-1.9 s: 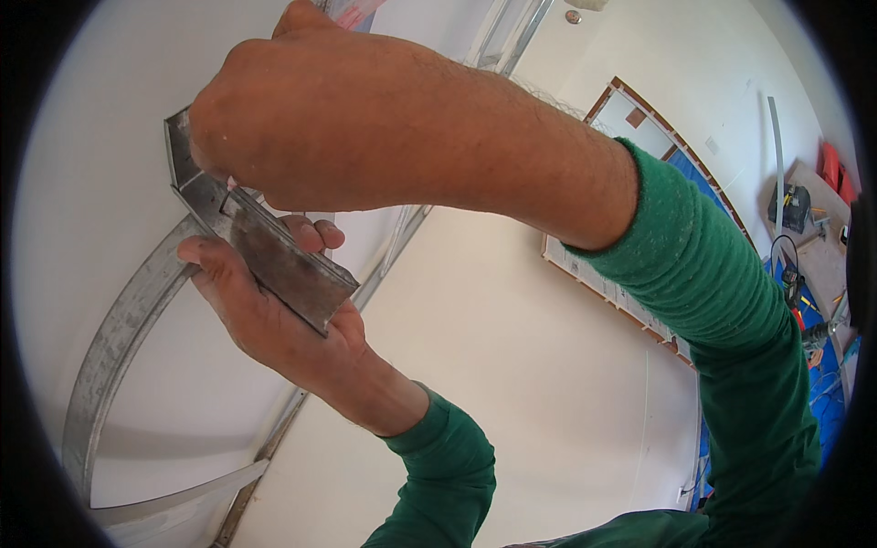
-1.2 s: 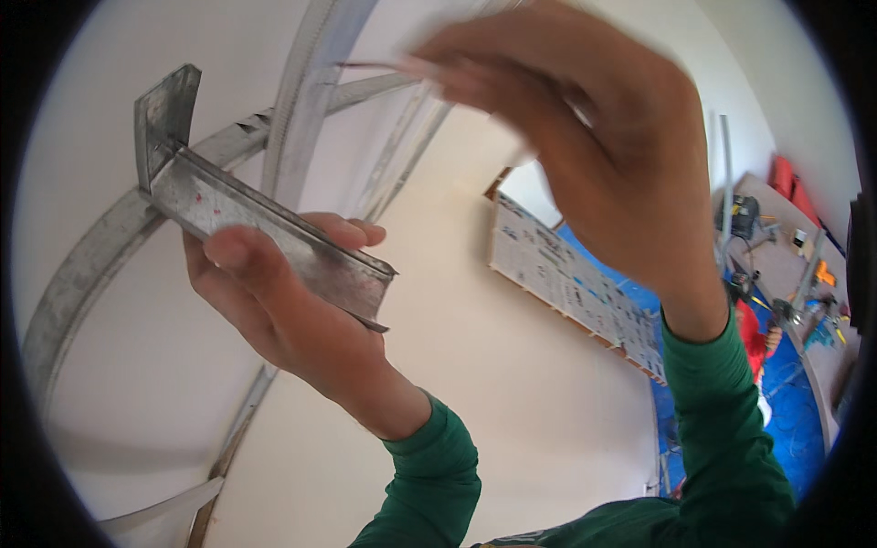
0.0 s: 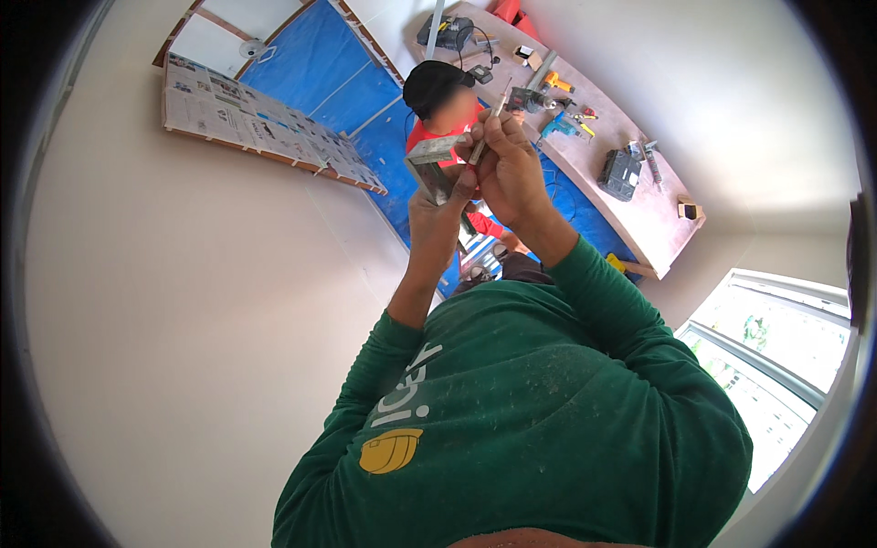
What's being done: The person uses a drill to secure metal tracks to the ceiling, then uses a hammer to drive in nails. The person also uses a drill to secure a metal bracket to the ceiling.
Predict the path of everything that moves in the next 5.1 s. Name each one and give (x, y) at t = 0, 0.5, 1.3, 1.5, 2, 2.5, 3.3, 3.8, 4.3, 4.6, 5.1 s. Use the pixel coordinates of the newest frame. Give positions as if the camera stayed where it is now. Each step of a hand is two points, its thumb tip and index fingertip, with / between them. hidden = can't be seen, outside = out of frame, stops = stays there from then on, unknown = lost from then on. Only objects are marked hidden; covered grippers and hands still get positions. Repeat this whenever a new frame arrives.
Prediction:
bent metal bracket: (433, 169) (420, 199) (430, 190) (454, 188) (441, 220) (443, 246) (431, 256) (420, 249) (427, 219) (444, 199) (449, 185)
pencil: (491, 122) (536, 132) (472, 182) (502, 179) (544, 176) (561, 173) (562, 149) (564, 158) hidden hidden hidden
left hand: (473, 177)/(472, 172) (437, 182)/(450, 186) (451, 185)/(457, 193) (470, 200)/(469, 197) (455, 205)/(457, 214) (445, 231)/(451, 234) (433, 247)/(438, 257) (397, 226)/(428, 230) (413, 205)/(438, 205) (430, 189)/(452, 191) (430, 171)/(451, 174)
right hand: (495, 117)/(477, 117) (538, 119)/(531, 114) (490, 186)/(484, 180) (495, 208)/(495, 200) (546, 187)/(544, 190) (558, 180)/(554, 182) (560, 157)/(555, 160) (562, 145)/(560, 147) (558, 177)/(553, 159) (563, 173)/(558, 158) (571, 197)/(577, 189)

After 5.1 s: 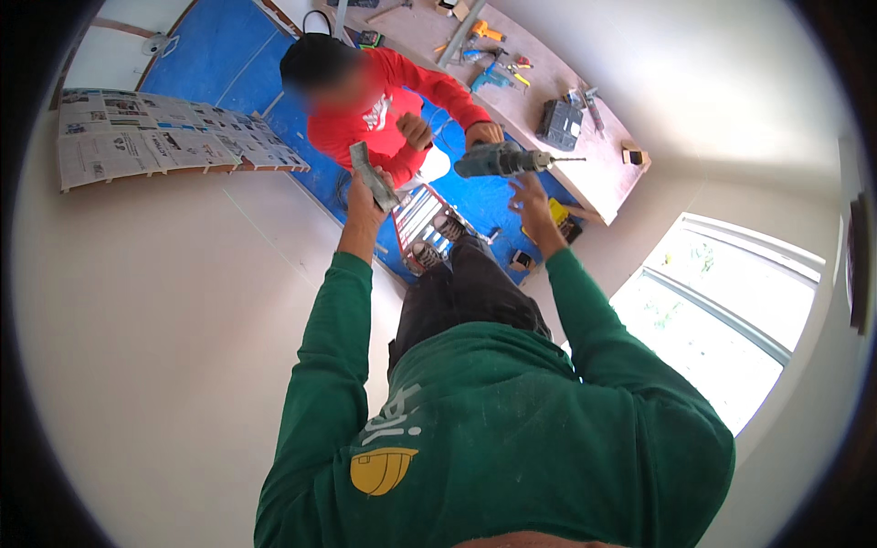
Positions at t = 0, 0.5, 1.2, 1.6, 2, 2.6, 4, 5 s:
bent metal bracket: (373, 178) (375, 167) (384, 154) hidden hidden hidden hidden hidden
teal corded power drill: (495, 162) (536, 155) (662, 272) (647, 445) outside hidden hidden hidden
left hand: (349, 165)/(373, 165) (380, 151)/(386, 147) (400, 194)/(387, 181) (476, 282)/(435, 173) unknown
right hand: (516, 178)/(521, 164) (511, 141)/(524, 123) (510, 212)/(522, 165) (421, 299)/(470, 135) (366, 387)/(529, 371) unknown

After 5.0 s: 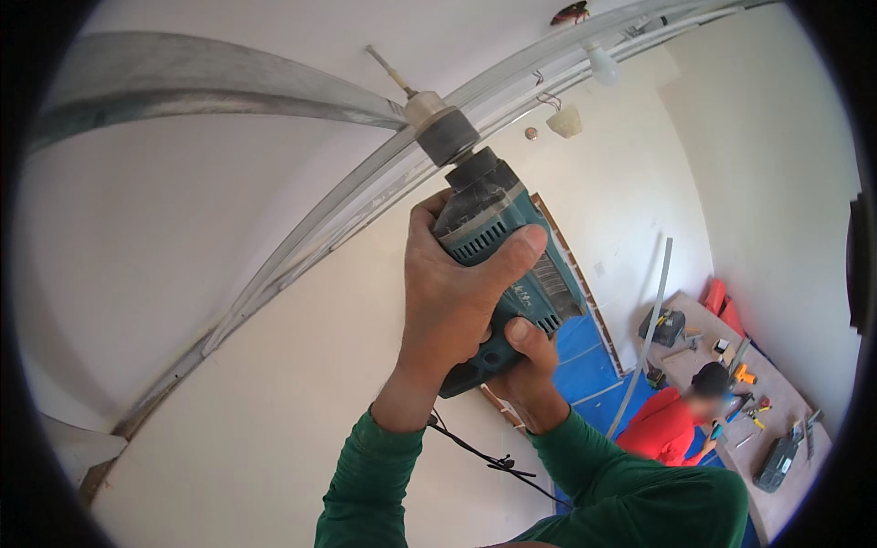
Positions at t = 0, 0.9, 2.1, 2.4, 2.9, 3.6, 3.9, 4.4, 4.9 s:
teal corded power drill: (504, 253) (540, 241) (549, 252) (549, 240) (550, 243) (549, 241) (546, 241) (547, 241) (527, 246)
left hand: (544, 230)/(474, 204) (360, 208)/(320, 200) (375, 206)/(330, 198) (371, 199)/(328, 194) (375, 197)/(331, 195) (375, 197)/(335, 203) (375, 199)/(331, 200) (372, 199)/(334, 212) (359, 198)/(324, 208)
right hand: (518, 324)/(483, 299) (597, 301)/(519, 266) (598, 288)/(522, 267) (598, 284)/(521, 258) (600, 284)/(525, 256) (597, 283)/(518, 240) (595, 284)/(516, 241) (595, 283)/(515, 242) (565, 288)/(503, 272)

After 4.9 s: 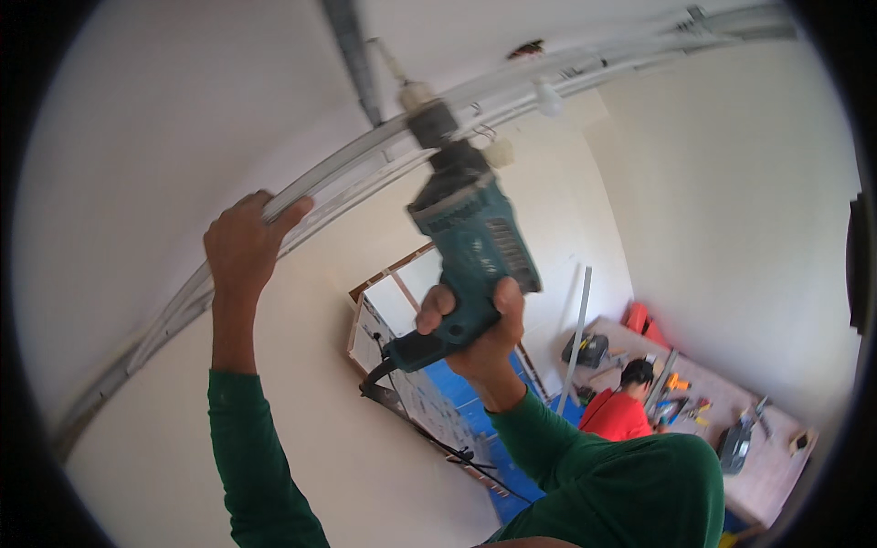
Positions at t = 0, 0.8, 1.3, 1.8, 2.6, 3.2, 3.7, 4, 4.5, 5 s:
teal corded power drill: (474, 244) (431, 236) (438, 236) (431, 239) (418, 233) (425, 237) (429, 258) (454, 251) (475, 241) (480, 240)
left hand: (309, 200)/(269, 211) (238, 204)/(228, 205) (234, 237)/(217, 251) (215, 234)/(203, 256) (211, 203)/(199, 232) (221, 197)/(200, 228) (219, 224)/(201, 242) (275, 220)/(239, 225) (316, 202)/(272, 221) (322, 200)/(278, 216)
right hand: (511, 280)/(450, 271) (441, 299)/(410, 253) (460, 314)/(421, 238) (463, 323)/(412, 236) (446, 350)/(402, 235) (441, 354)/(415, 249) (475, 337)/(418, 249) (462, 323)/(455, 258) (490, 298)/(456, 260) (502, 289)/(449, 266)

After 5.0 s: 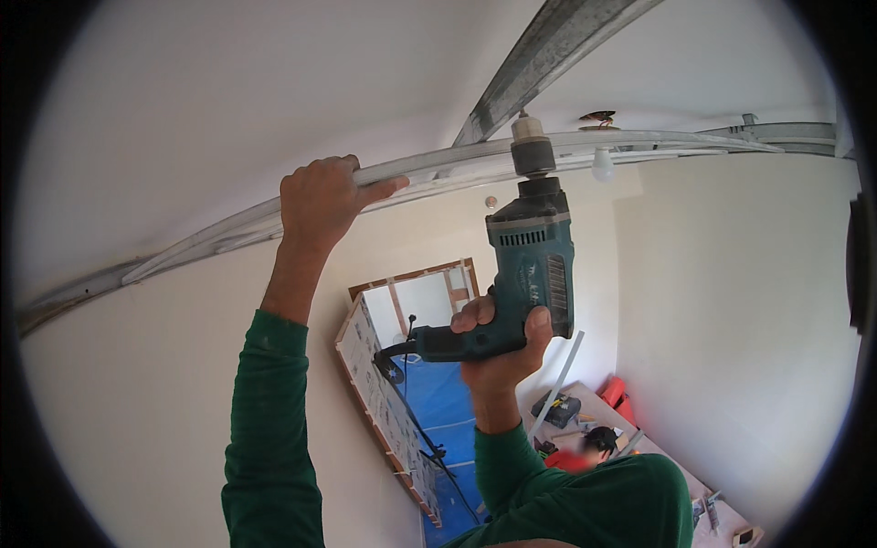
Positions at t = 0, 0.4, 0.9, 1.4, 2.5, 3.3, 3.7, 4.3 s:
teal corded power drill: (532, 267) (532, 269) (543, 274) stops
left hand: (397, 189)/(347, 189) (400, 187)/(347, 190) (409, 192)/(352, 193) (416, 194)/(359, 196) (415, 195)/(357, 199) (411, 193)/(358, 197) (406, 193)/(355, 201) (404, 191)/(352, 201)
right hand: (540, 311)/(497, 281) (541, 312)/(501, 281) (554, 314)/(509, 287) (562, 321)/(521, 290) (558, 322)/(516, 291) (566, 329)/(521, 291) (564, 331)/(519, 292) (553, 327)/(519, 286)

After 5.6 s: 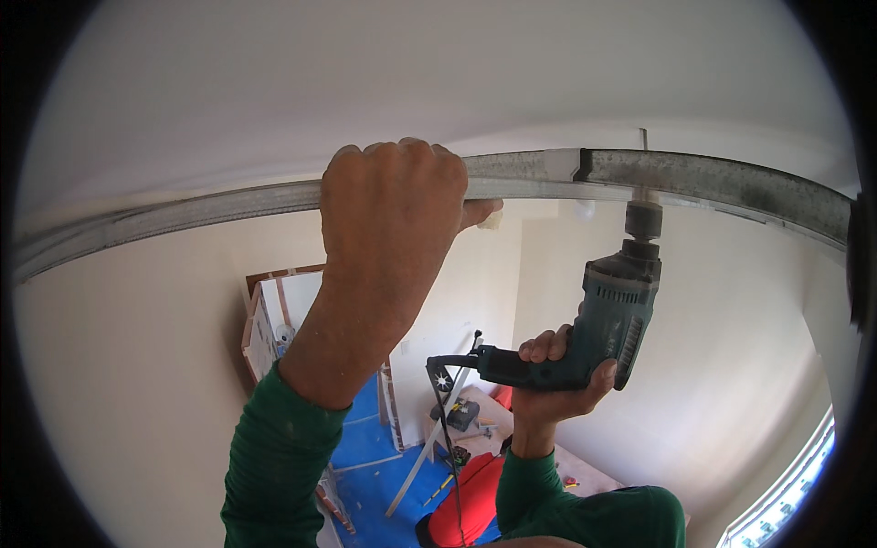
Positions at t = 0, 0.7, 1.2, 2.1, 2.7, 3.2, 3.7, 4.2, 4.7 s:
teal corded power drill: (611, 321) (611, 320) (603, 317) (597, 303) (586, 300) (592, 312) (598, 325) (599, 333) (572, 314)
left hand: (470, 210)/(411, 214) (477, 212)/(418, 207) (452, 207)/(378, 200) (430, 190)/(351, 163) unknown
right hand: (622, 365)/(572, 329) (621, 364)/(573, 327) (611, 363)/(568, 322) (607, 343)/(560, 316) (586, 339)/(560, 307) unknown

